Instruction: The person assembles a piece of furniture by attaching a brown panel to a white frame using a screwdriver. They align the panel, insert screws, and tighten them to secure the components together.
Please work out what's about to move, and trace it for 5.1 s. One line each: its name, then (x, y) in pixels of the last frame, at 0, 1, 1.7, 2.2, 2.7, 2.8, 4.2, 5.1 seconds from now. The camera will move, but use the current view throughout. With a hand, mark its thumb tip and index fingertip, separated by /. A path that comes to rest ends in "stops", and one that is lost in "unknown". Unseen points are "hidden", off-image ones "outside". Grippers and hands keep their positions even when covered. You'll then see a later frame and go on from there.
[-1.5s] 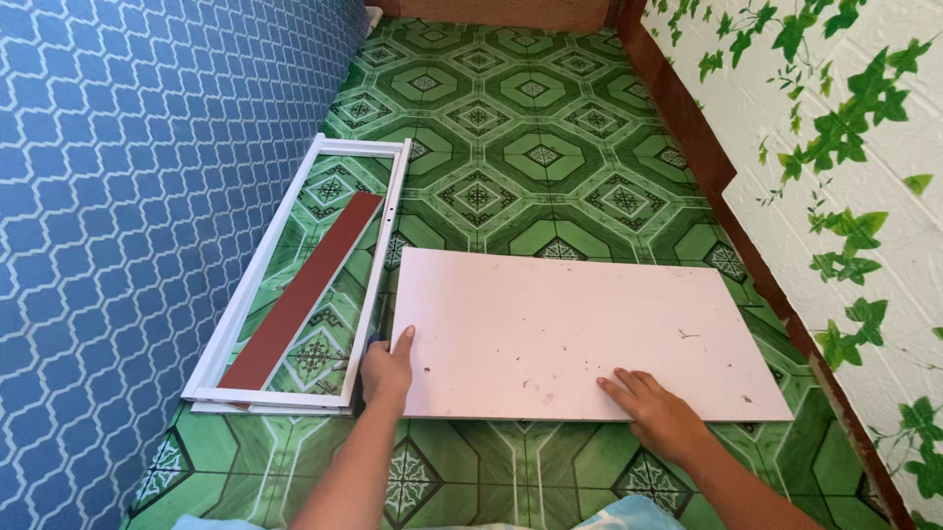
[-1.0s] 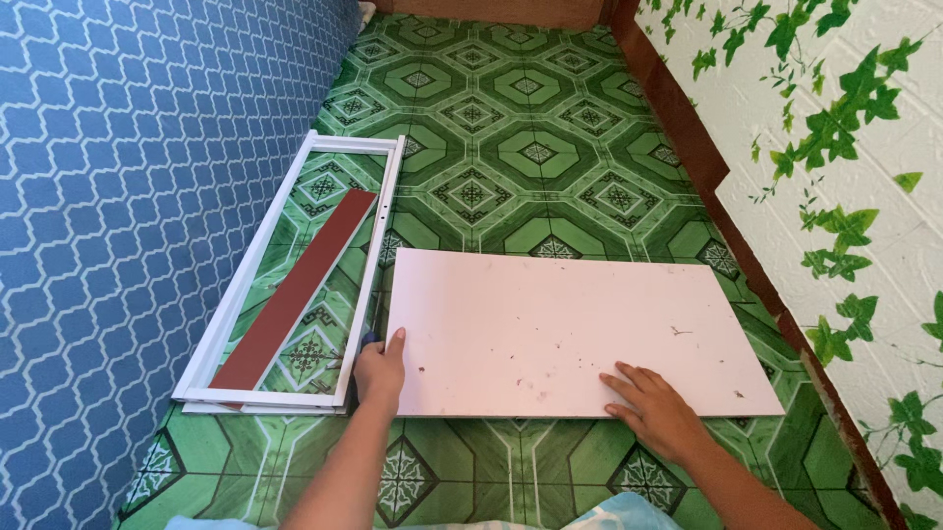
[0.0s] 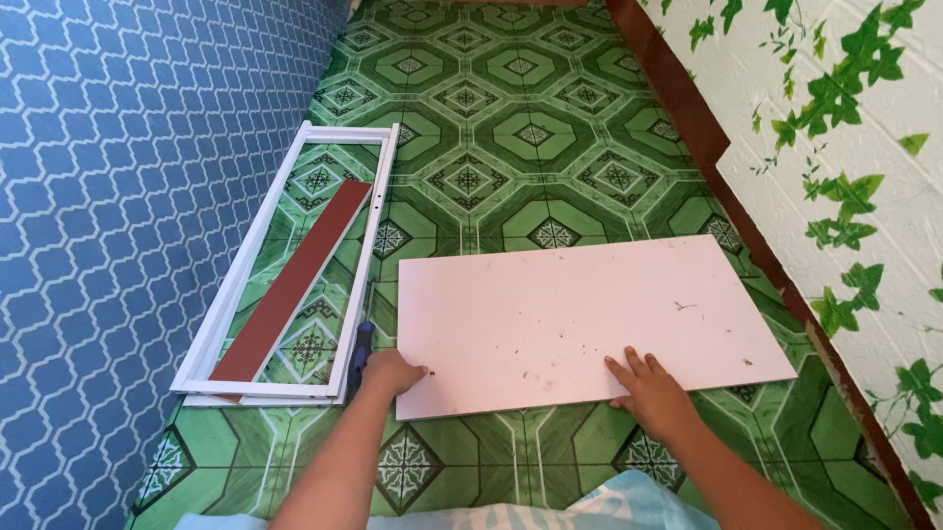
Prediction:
large brown and white panel: (579, 321) (575, 323) (593, 305) (583, 298) (590, 283) (588, 281) (576, 284) (576, 289)
left hand: (425, 371)/(398, 366) (420, 376)/(399, 408) (385, 323)/(396, 333) (332, 269)/(352, 296) (447, 255)/(411, 191) (462, 272)/(439, 194) (438, 288)/(423, 232) (444, 295)/(426, 237)
right hand: (612, 403)/(607, 357) (620, 423)/(606, 357) (694, 344)/(685, 328) (713, 309)/(691, 278) (691, 251)/(677, 220) (684, 255)/(675, 208) (583, 282)/(595, 221) (521, 239)/(516, 224)

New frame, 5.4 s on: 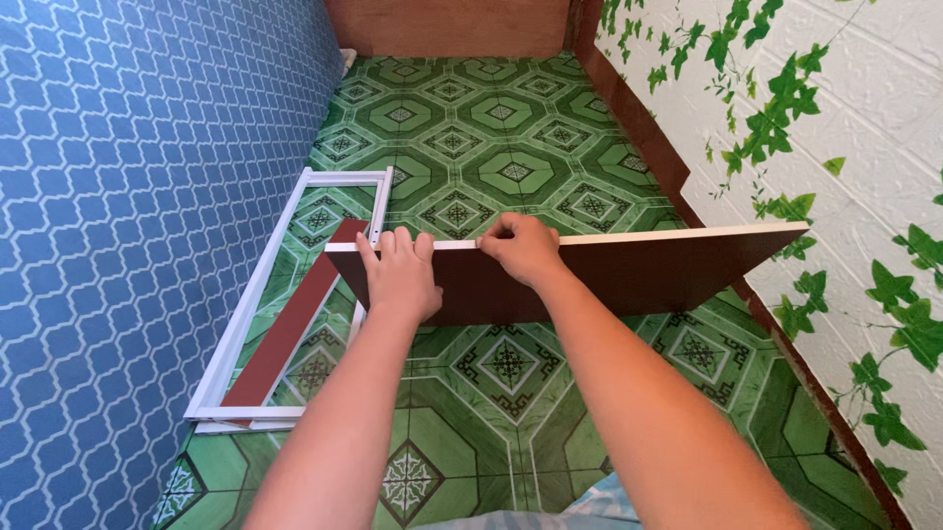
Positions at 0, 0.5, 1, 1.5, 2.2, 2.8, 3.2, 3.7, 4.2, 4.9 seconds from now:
left hand: (435, 292)/(419, 244) (435, 293)/(420, 243) (431, 291)/(420, 244) (427, 292)/(419, 246) (428, 293)/(420, 244) (424, 293)/(418, 247) (425, 292)/(419, 247) (434, 284)/(417, 232) (385, 281)/(329, 255) (338, 238)/(331, 238)
right hand: (479, 244)/(491, 241) (483, 246)/(492, 244) (482, 247)/(489, 244) (484, 249)/(484, 245) (483, 248)/(482, 240) (479, 248)/(488, 242) (476, 247)/(477, 245) (484, 268)/(482, 252) stops

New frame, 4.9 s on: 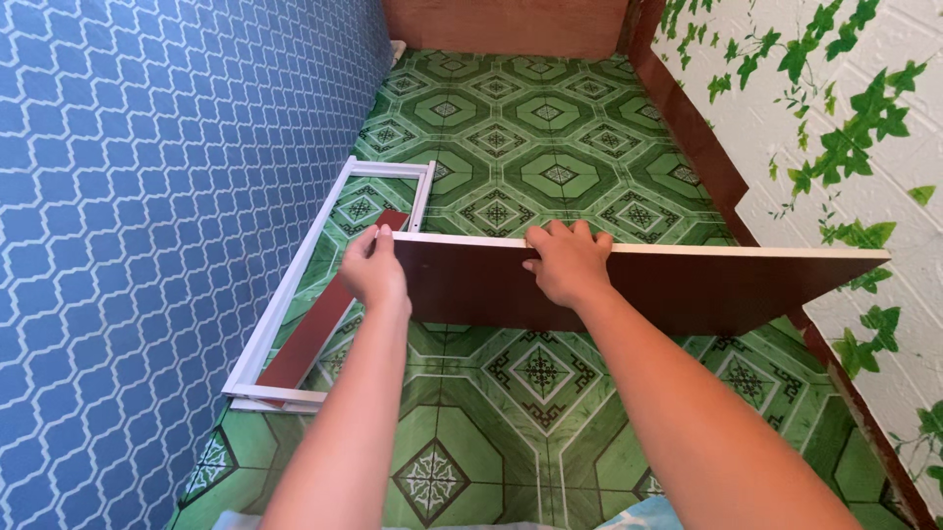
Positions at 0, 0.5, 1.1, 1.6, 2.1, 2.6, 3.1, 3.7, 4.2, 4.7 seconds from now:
left hand: (384, 228)/(377, 227) (395, 228)/(378, 227) (388, 225)/(377, 231) (415, 234)/(373, 236) (396, 230)/(373, 233) (397, 229)/(371, 236) (422, 239)/(372, 236) (398, 228)/(375, 232) (389, 229)/(384, 235) (398, 243)/(383, 233)
right hand: (530, 266)/(534, 250) (531, 263)/(532, 248) (527, 265)/(530, 250) (528, 261)/(529, 248) (526, 263)/(530, 248) (528, 267)/(529, 251) (527, 267)/(530, 253) (520, 271)/(529, 249) (510, 261)/(529, 251) (520, 271)/(530, 262)

